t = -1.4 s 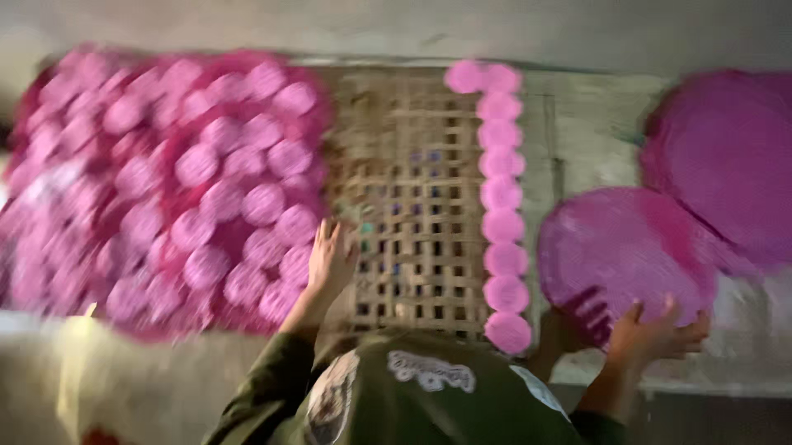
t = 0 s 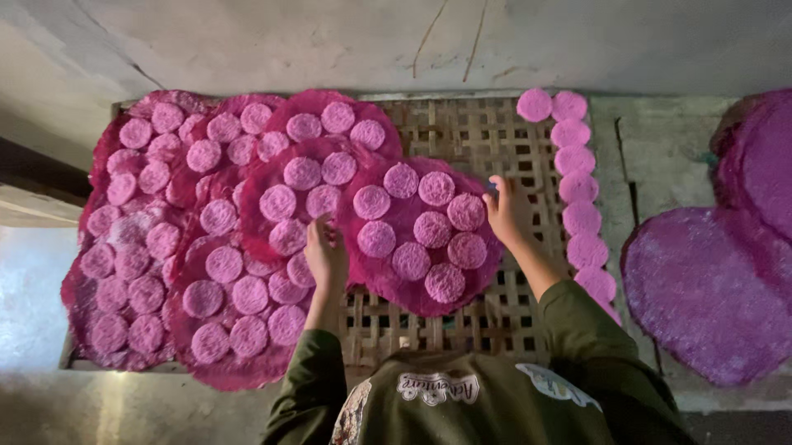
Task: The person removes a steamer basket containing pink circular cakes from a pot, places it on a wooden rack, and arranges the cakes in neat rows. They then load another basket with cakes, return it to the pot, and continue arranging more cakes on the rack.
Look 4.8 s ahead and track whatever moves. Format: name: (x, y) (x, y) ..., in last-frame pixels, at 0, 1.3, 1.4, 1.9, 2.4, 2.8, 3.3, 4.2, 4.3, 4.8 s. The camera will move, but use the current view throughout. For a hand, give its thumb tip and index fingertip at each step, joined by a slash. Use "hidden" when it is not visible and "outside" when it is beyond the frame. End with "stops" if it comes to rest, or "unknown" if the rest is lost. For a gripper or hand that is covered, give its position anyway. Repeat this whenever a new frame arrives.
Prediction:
round magenta mesh mat: (418, 235) (403, 244) stops
round pink cake: (436, 188) (514, 144) (515, 142) (522, 145) stops
round pink cake: (401, 180) (389, 182) (398, 180) (500, 183) (520, 172) stops
round pink cake: (467, 211) (467, 211) (467, 211) (467, 211) (467, 211) (498, 222) (527, 195) (532, 201) stops
round pink cake: (432, 229) (432, 229) (432, 229) (432, 229) (432, 229) (432, 229) (422, 235) (528, 229) stops
round pink cake: (467, 250) (467, 250) (467, 250) (467, 250) (467, 250) (467, 250) (467, 250) (467, 250) (467, 250) (489, 282)
left hand: (339, 228)/(331, 218) (393, 186)/(386, 176) (404, 182)/(397, 169) (457, 211)/(453, 191) (444, 221)/(436, 209) (484, 237)/(473, 217) (412, 242)/(403, 227) (444, 265)/(439, 245) (444, 261)/(440, 248) (488, 295)/(484, 276)
right hand: (482, 191)/(488, 183) (518, 133)/(527, 116) (522, 131)/(531, 110) (504, 177)/(505, 166) (521, 165)/(532, 144) (509, 217)/(496, 216) (531, 199)/(536, 174) (532, 231)/(540, 213) (534, 233)/(543, 212) (510, 279)/(490, 280)

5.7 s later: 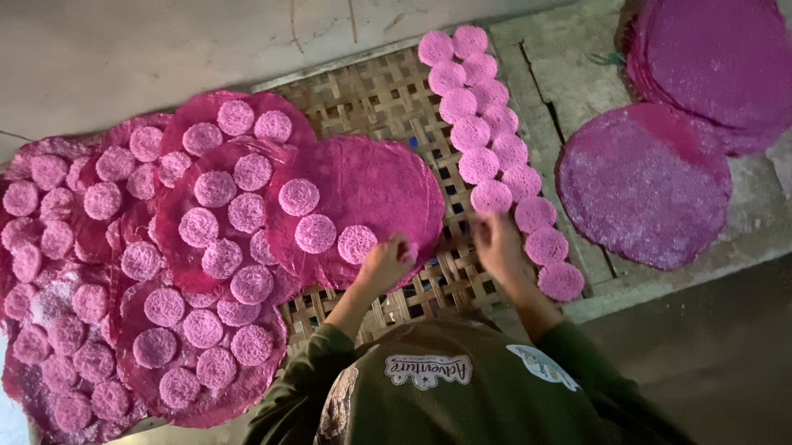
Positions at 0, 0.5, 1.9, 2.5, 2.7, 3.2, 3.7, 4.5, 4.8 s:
round pink cake: (403, 252) (487, 239) (497, 226) stops
round pink cake: (358, 244) (358, 244) (507, 267) (508, 260) stops
round pink cake: (316, 234) (316, 234) (317, 234) (468, 293) (512, 306) (526, 301) (515, 283) stops
round pink cake: (298, 197) (298, 197) (298, 197) (298, 197) (298, 197) (298, 197) (298, 197) (326, 141) (391, 70)
left hand: (409, 255)/(407, 253) (470, 238)/(468, 224) (316, 236)/(292, 216) (466, 309)/(463, 278) (488, 275)/(489, 254) (504, 259)/(510, 241) (428, 208)/(425, 194) (324, 219)/(303, 202) (369, 197)/(357, 182)
right hand: (472, 232)/(478, 208) (493, 241)/(498, 221) (511, 269)/(519, 263) (494, 284)/(470, 276) (520, 303)/(518, 285) (521, 300)/(537, 281) (468, 230)/(472, 214) (339, 129)/(338, 126) (387, 69)/(390, 58)

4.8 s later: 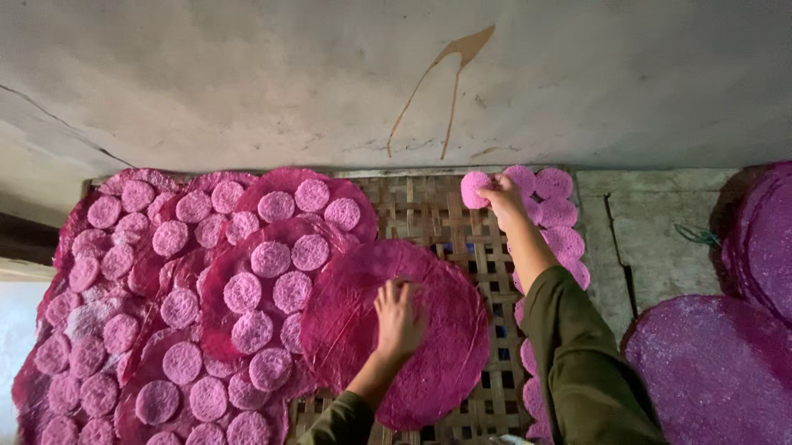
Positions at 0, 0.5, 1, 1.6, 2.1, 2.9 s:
round magenta mesh mat: (396, 334) (396, 334) (390, 345) (729, 358) (702, 383) (702, 383)
round pink cake: (296, 333) (296, 333) (296, 333) (296, 333) (297, 303) (383, 316)
left hand: (418, 303)/(411, 284) (436, 324)/(435, 300) (399, 349)/(389, 325) (393, 358)/(380, 330) (330, 305)/(310, 285) (385, 314)/(374, 301)
right hand: (472, 185)/(478, 174) (485, 173)/(497, 147) (427, 287)/(431, 273) outside (617, 313)/(637, 306) (395, 300)/(387, 302)

